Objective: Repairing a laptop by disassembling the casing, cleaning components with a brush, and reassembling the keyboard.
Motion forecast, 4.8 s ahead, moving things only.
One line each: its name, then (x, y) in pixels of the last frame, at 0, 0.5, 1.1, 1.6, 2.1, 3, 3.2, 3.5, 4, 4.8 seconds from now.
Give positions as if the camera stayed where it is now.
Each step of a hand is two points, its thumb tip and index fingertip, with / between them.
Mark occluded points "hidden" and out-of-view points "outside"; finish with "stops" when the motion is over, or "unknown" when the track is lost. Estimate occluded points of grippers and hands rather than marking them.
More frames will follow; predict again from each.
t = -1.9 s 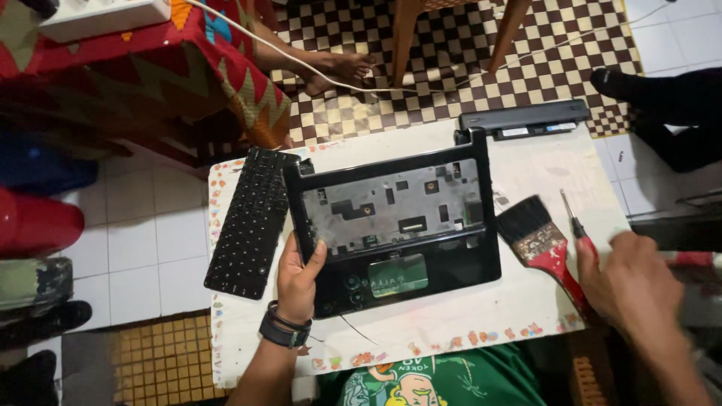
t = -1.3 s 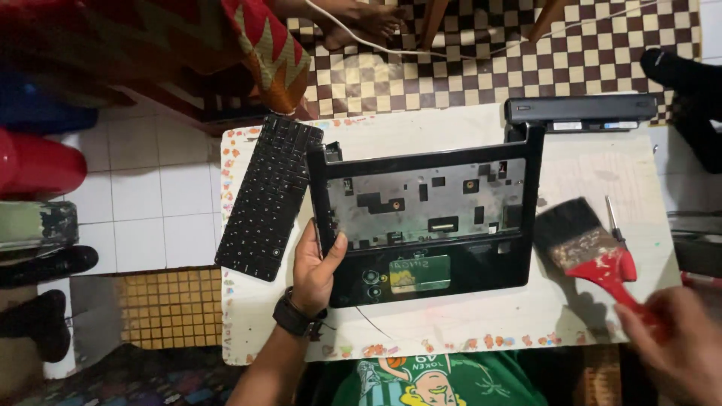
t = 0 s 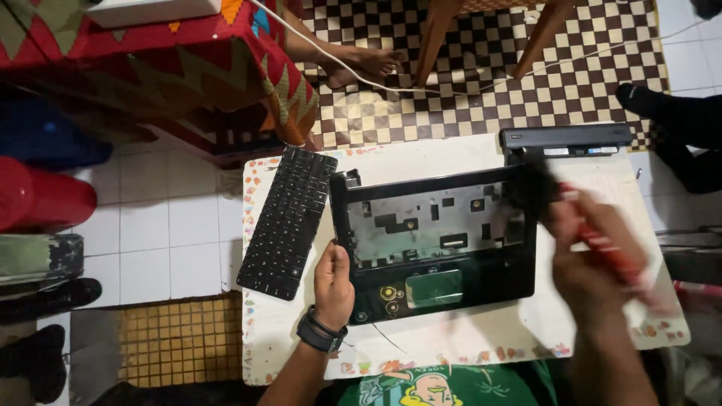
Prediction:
black laptop base: (435, 237) (432, 239) (431, 239) (432, 234) (429, 236) (443, 204) (452, 170) (449, 176) (430, 210) (473, 287)
red-handled paintbrush: (578, 223) (601, 239) (501, 238) (417, 313) (420, 358) (708, 308) (442, 357) (623, 304) (688, 286) (544, 225)
left hand: (338, 248)/(342, 268) (337, 248)/(341, 270) (334, 250)/(346, 266) (319, 250)/(351, 234) (329, 245)/(336, 269) (324, 236)/(336, 224) (336, 224)/(356, 219) (335, 229)/(343, 210) (307, 241)/(329, 241) (372, 273)/(372, 291)
right hand: (559, 206)/(553, 198) (555, 226)/(560, 216) (487, 228)/(489, 216) (405, 314)/(384, 289) (416, 338)/(412, 329) (697, 329)/(710, 296) (459, 361)/(452, 338) (587, 301)/(604, 291) (715, 301)/(715, 270) (499, 228)/(486, 195)

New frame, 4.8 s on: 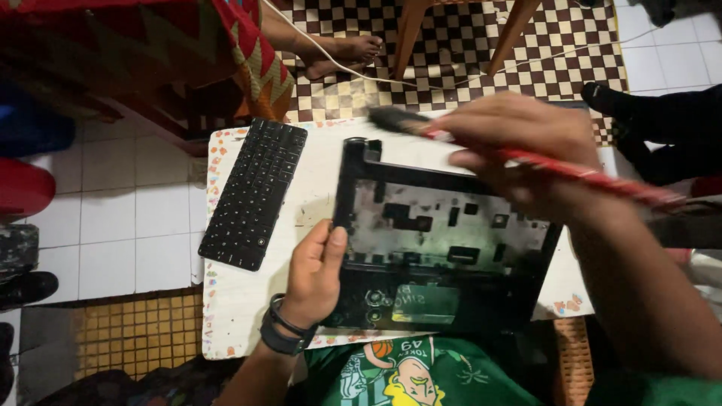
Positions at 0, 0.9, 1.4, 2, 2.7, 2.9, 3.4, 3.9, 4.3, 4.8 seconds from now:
black laptop base: (440, 246) (411, 221) stops
red-handled paintbrush: (496, 150) (541, 238) (522, 229) (513, 223) (511, 215) (518, 213) (518, 213) (536, 213) stops
black laptop keyboard: (253, 194) (253, 194) (253, 194) (253, 194) (253, 194) (253, 194) (260, 189) (298, 174) (406, 171) (417, 182)
left hand: (340, 233)/(340, 253) (317, 210)/(327, 229) (329, 203)/(328, 230) (332, 206)/(318, 228) (335, 206)/(314, 227) (316, 202)/(299, 222) (286, 217)/(222, 194) (308, 222)/(265, 162) (381, 221)/(391, 136) (363, 206)/(357, 152)
right hand: (456, 163)/(444, 131) (521, 225)/(520, 220) (497, 228)/(503, 228) (494, 225)/(510, 231) (493, 211)/(498, 214) (502, 207)/(507, 209) (513, 212)/(520, 199) (511, 189)/(524, 171) (477, 158)/(474, 114) (490, 173)/(483, 149)

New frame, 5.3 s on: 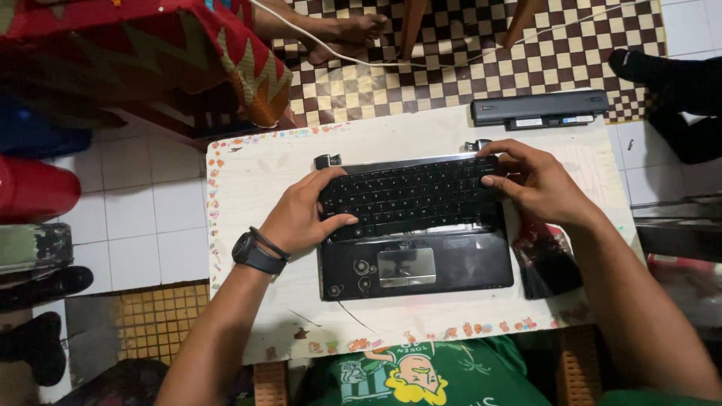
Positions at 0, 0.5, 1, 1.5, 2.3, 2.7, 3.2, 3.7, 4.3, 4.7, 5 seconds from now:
left hand: (351, 221)/(345, 173) (347, 220)/(346, 176) (344, 219)/(344, 175) (347, 221)/(346, 175) (412, 232)/(400, 162) (407, 236)/(394, 168) (404, 236)/(392, 169) (403, 238)/(391, 169) (417, 236)/(405, 166) stops
right hand: (488, 180)/(480, 151) (488, 183)/(481, 155) (487, 185)/(480, 157) (487, 189)/(479, 159) (484, 189)/(478, 158) (479, 190)/(472, 158) (475, 190)/(469, 161) (472, 194)/(467, 163) (481, 190)/(480, 160) (479, 192)/(477, 164) (471, 197)/(469, 163)

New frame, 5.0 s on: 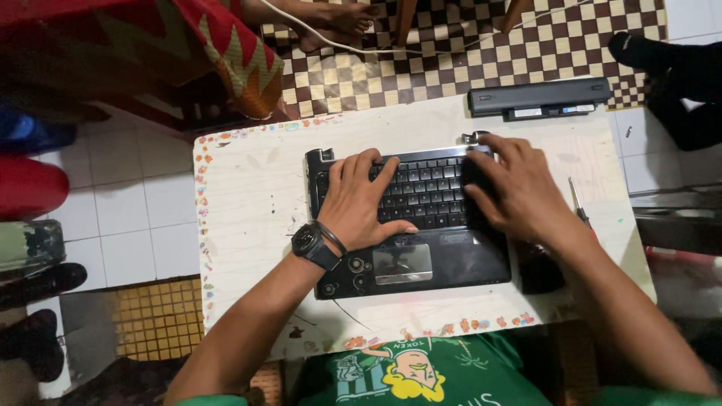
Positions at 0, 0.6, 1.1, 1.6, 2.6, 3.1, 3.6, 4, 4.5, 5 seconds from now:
left hand: (413, 233)/(395, 162) (412, 229)/(395, 166) (403, 225)/(377, 175) (407, 247)/(374, 178) (409, 248)/(376, 177) (410, 250)/(376, 176) (407, 251)/(376, 177) (406, 248)/(383, 181) (407, 247)/(380, 180) (403, 234)/(352, 176)
right hand: (467, 189)/(465, 153) (431, 216)/(431, 171) (408, 207)/(403, 170) (407, 204)/(401, 169) (409, 205)/(404, 172) (401, 215)/(397, 173) (400, 221)/(392, 174) (400, 222)/(391, 176) (431, 190)/(446, 162) (425, 190)/(456, 161)

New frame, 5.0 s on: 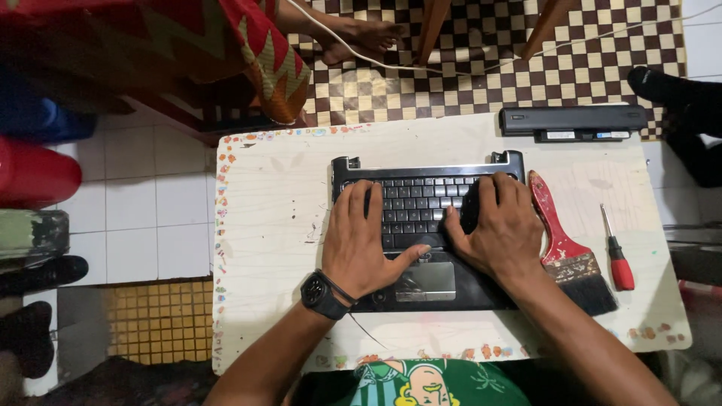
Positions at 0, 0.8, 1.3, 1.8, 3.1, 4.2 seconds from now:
left hand: (427, 250)/(378, 187) (386, 216)/(362, 190) (374, 214)/(363, 192) (376, 220)/(388, 193) (424, 236)/(424, 197) (429, 234)/(433, 191)
right hand: (450, 207)/(484, 180) (491, 196)/(496, 184) (479, 197)/(484, 182) (460, 211)/(468, 181) (443, 227)/(429, 198) (443, 226)/(434, 190)

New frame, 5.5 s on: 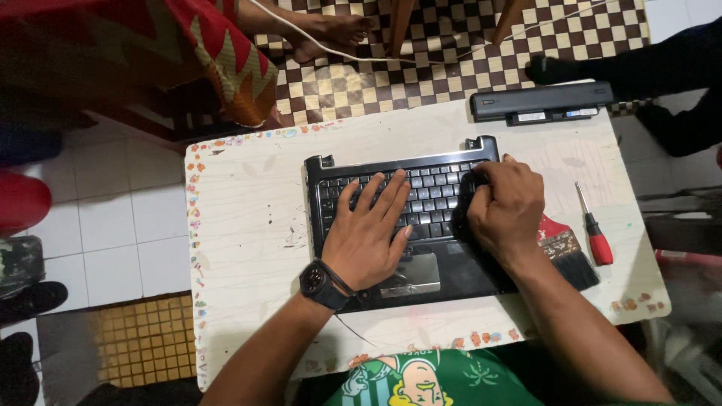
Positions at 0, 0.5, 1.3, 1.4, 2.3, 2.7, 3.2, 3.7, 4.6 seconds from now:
left hand: (409, 227)/(409, 183) (409, 226)/(409, 183) (407, 215)/(356, 180) (408, 218)/(356, 181) (413, 225)/(393, 180) (412, 229)/(392, 181) (420, 246)/(391, 179) (415, 236)/(393, 179) (397, 223)/(392, 179)
right hand: (488, 187)/(479, 172) (483, 189)/(481, 172) (437, 202)/(425, 176) (435, 203)/(425, 175) (426, 212)/(410, 175) (425, 212)/(409, 177) (419, 217)/(414, 170) (418, 214)/(409, 170) (415, 223)/(408, 174)

